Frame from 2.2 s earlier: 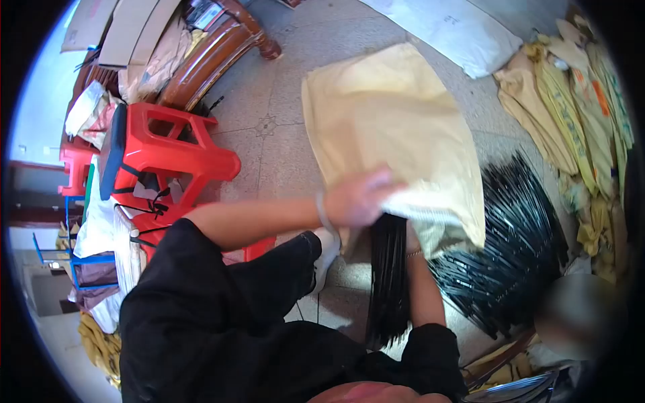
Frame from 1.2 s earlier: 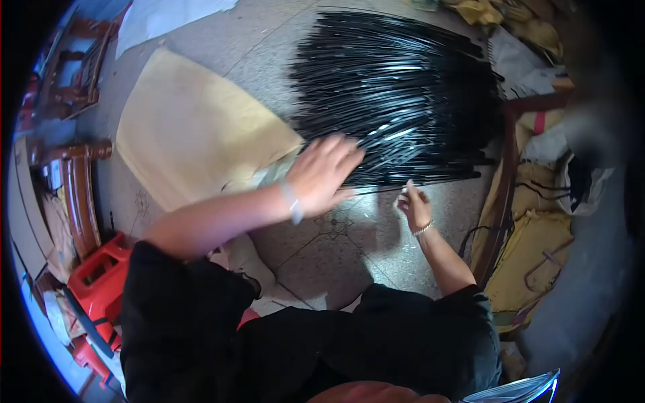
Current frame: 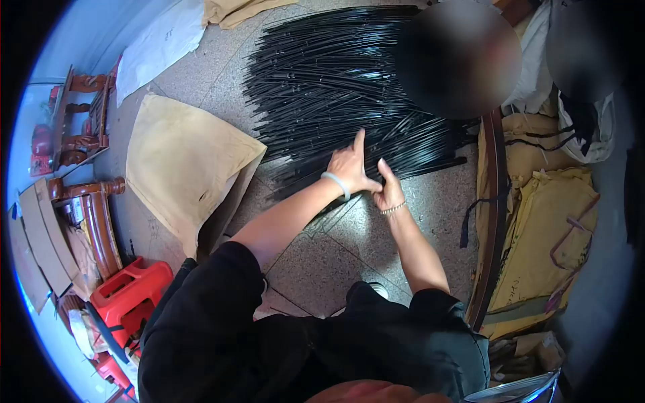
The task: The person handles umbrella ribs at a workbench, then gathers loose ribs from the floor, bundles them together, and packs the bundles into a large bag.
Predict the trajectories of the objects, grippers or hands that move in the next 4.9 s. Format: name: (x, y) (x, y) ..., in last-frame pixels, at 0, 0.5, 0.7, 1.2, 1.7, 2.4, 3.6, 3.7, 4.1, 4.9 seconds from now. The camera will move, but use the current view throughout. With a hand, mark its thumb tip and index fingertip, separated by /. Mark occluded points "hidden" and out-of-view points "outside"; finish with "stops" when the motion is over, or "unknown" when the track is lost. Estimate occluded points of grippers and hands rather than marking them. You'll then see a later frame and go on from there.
bundle of black umbrella ribs: (373, 159) (432, 228) (501, 280) (490, 331) (497, 350) (497, 366) (468, 343) (466, 335) (475, 325) (467, 259)
left hand: (379, 188)/(361, 140) (395, 266)/(407, 200) (454, 311)/(492, 233) (426, 378)/(525, 306) outside/(533, 356) outside/(549, 396) (453, 351)/(484, 328) (444, 342)/(479, 314) (449, 343)/(489, 312) (482, 255)/(485, 221)
right hand: (379, 162)/(375, 154) (393, 256)/(411, 227) (444, 306)/(468, 264) (427, 345)/(478, 291) (443, 331)/(472, 314) (452, 338)/(477, 320) (440, 315)/(461, 287) (442, 320)/(456, 289) (444, 304)/(464, 284) (463, 259)/(467, 250)

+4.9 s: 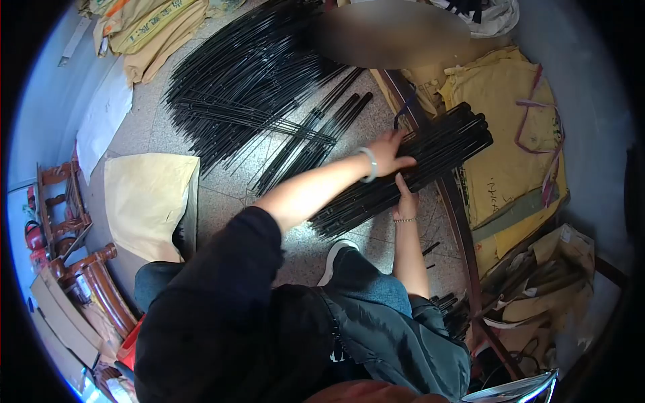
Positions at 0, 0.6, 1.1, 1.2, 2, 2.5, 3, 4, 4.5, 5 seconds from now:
large tan woven bag: (149, 204) (149, 204) (149, 204) (149, 204) (149, 204) (149, 204) (141, 219) (136, 224) (147, 218) (156, 209)
bundle of black umbrella ribs: (401, 173) (396, 167) (404, 168) (397, 171) (359, 94) (178, 183) (181, 220) (229, 240) hidden hidden
single black umbrella rib set: (260, 121) (365, 89) hidden hidden hidden hidden hidden hidden hidden hidden
left hand: (410, 160)/(399, 129) (370, 99)/(364, 87) (396, 157)/(375, 122) (394, 180)/(381, 159) (355, 154)/(333, 124) (192, 218)/(187, 199) (168, 242)/(158, 229) (139, 279)/(129, 269) (140, 266)/(130, 256) (188, 210)/(182, 197)
right hand: (397, 175)/(403, 167) (398, 174)/(404, 166) (396, 182)/(399, 172) (390, 183)/(391, 173) (336, 165)/(346, 129) (190, 174)/(182, 186) (209, 215)/(188, 248) (188, 224)/(194, 221) (179, 240)/(179, 235) (317, 181)/(328, 182)

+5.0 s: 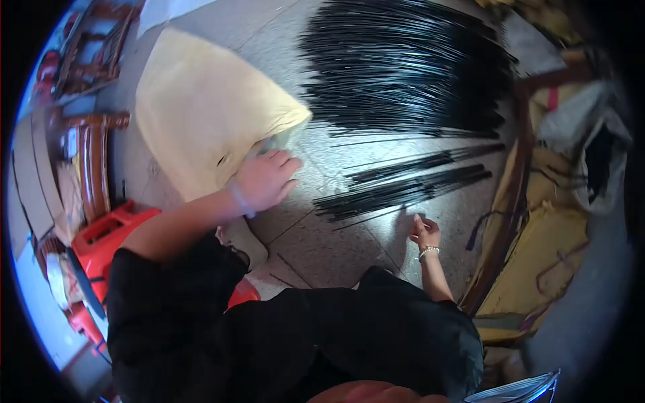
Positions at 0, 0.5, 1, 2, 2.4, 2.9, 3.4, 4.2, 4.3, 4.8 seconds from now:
bundle of black umbrella ribs: (408, 183) (410, 164) (414, 151) (414, 186) (417, 201) (517, 197) (475, 239) (465, 266) (467, 271) (471, 271)
left hand: (296, 181)/(299, 162) (408, 137)/(411, 96) (406, 150)/(409, 126) (426, 180)/(413, 147) (425, 225)/(416, 202) (460, 296)/(494, 212) (464, 355)/(523, 284) (448, 380)/(554, 325) (450, 394)/(558, 361) (464, 392)/(509, 387)
right hand: (412, 216)/(415, 220) (424, 176)/(427, 175) (434, 170)/(434, 172) (439, 198)/(439, 197) (431, 204)/(432, 198) (465, 287)/(505, 230) (418, 288)/(476, 251) (430, 315)/(474, 285) (435, 320)/(479, 289) (436, 314)/(481, 283)

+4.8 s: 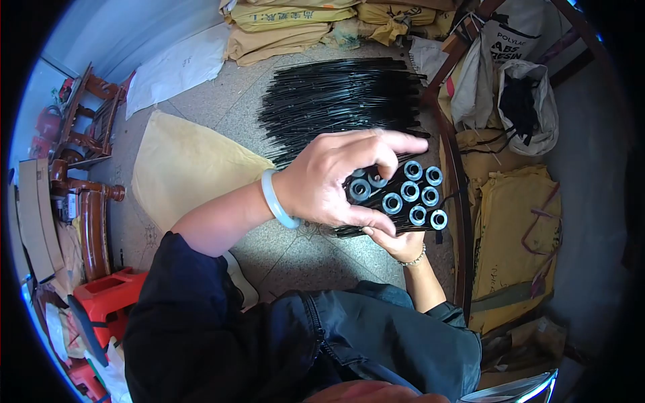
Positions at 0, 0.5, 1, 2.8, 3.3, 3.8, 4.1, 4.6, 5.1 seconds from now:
large tan woven bag: (192, 169) (192, 169) (192, 169) (192, 169) (192, 169) (203, 189) (202, 185) (190, 183) (186, 188)
bundle of black umbrella ribs: (388, 199) (393, 207) (377, 212) (360, 169) (333, 208) (313, 229) (299, 238) (274, 238) hidden
left hand: (384, 228)/(382, 176) (386, 203)/(433, 175) (392, 247)/(415, 210) (353, 213)/(333, 174) (344, 208)/(333, 215) (241, 221)/(229, 211) (232, 210)/(227, 210) (186, 198)/(182, 199) (184, 199)/(180, 198)
right hand: (368, 227)/(387, 193) (371, 232)/(389, 188) (363, 252)/(392, 168) (341, 223)/(344, 203) (366, 225)/(343, 222) (362, 243)/(337, 247) (346, 242)/(320, 251) (308, 235)/(289, 249) (207, 194)/(205, 195)

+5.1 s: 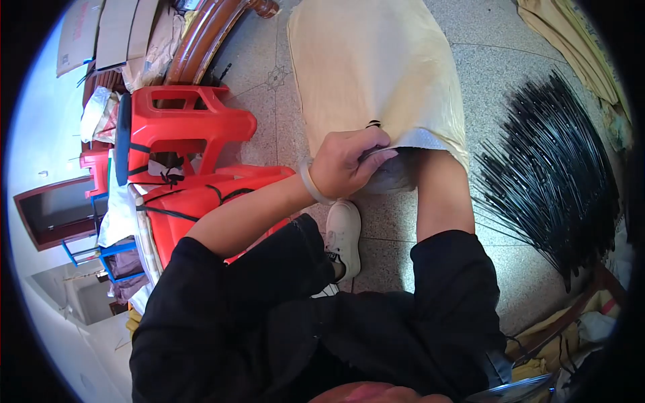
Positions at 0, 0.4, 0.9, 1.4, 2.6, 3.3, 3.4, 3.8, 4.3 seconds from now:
large tan woven bag: (375, 86) (394, 91) (388, 82) stops
bundle of black umbrella ribs: hidden hidden (543, 229) (529, 270) (511, 285) (577, 325) (585, 347) (558, 381) (554, 391)
left hand: (390, 154)/(385, 146) (428, 173)/(426, 157) (502, 251)/(517, 236) (537, 235)/(557, 213) (520, 285)/(534, 255) (534, 349)/(564, 308) (538, 372)/(580, 324) unknown
right hand: (398, 123)/(391, 116) (485, 219)/(495, 213) (540, 204)/(557, 201) (502, 255)/(518, 251) (497, 304)/(495, 302) (549, 346)/(561, 330) (550, 373)/(572, 354) (507, 392)/(580, 347) (524, 385)/(570, 361)

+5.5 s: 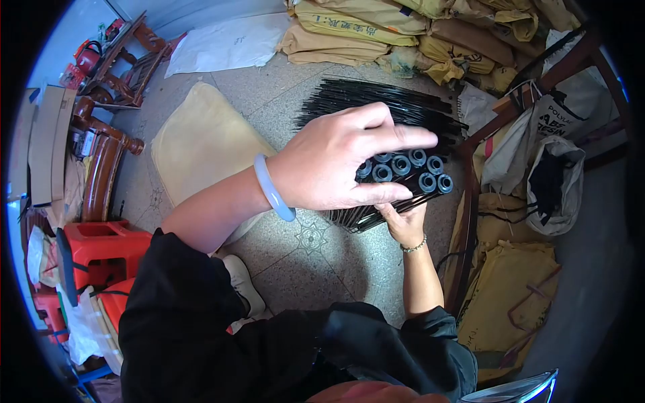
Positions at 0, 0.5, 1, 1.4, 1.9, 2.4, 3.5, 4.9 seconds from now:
large tan woven bag: (207, 151) (207, 151) (207, 151) (207, 151) (207, 151) (207, 151) (215, 169) (204, 149)
bundle of black umbrella ribs: (388, 186) (368, 189) (370, 173) (372, 164) (362, 188) (361, 142) (297, 223) (238, 196)
single black umbrella rib set: hidden hidden (371, 167) (422, 170) hidden hidden hidden hidden
left hand: (395, 190)/(404, 153) (395, 212)/(414, 172) (365, 222)/(364, 190) (372, 205)/(365, 174) (390, 208)/(401, 134) (360, 178)/(344, 156) (254, 198)/(250, 192) (216, 158)/(214, 154)
right hand: (373, 204)/(386, 183) (353, 226)/(384, 153) (415, 162)/(410, 167) (466, 171)/(457, 165) (356, 233)/(384, 167) (338, 208)/(348, 183) (308, 267)/(283, 266) (248, 163)/(244, 159)

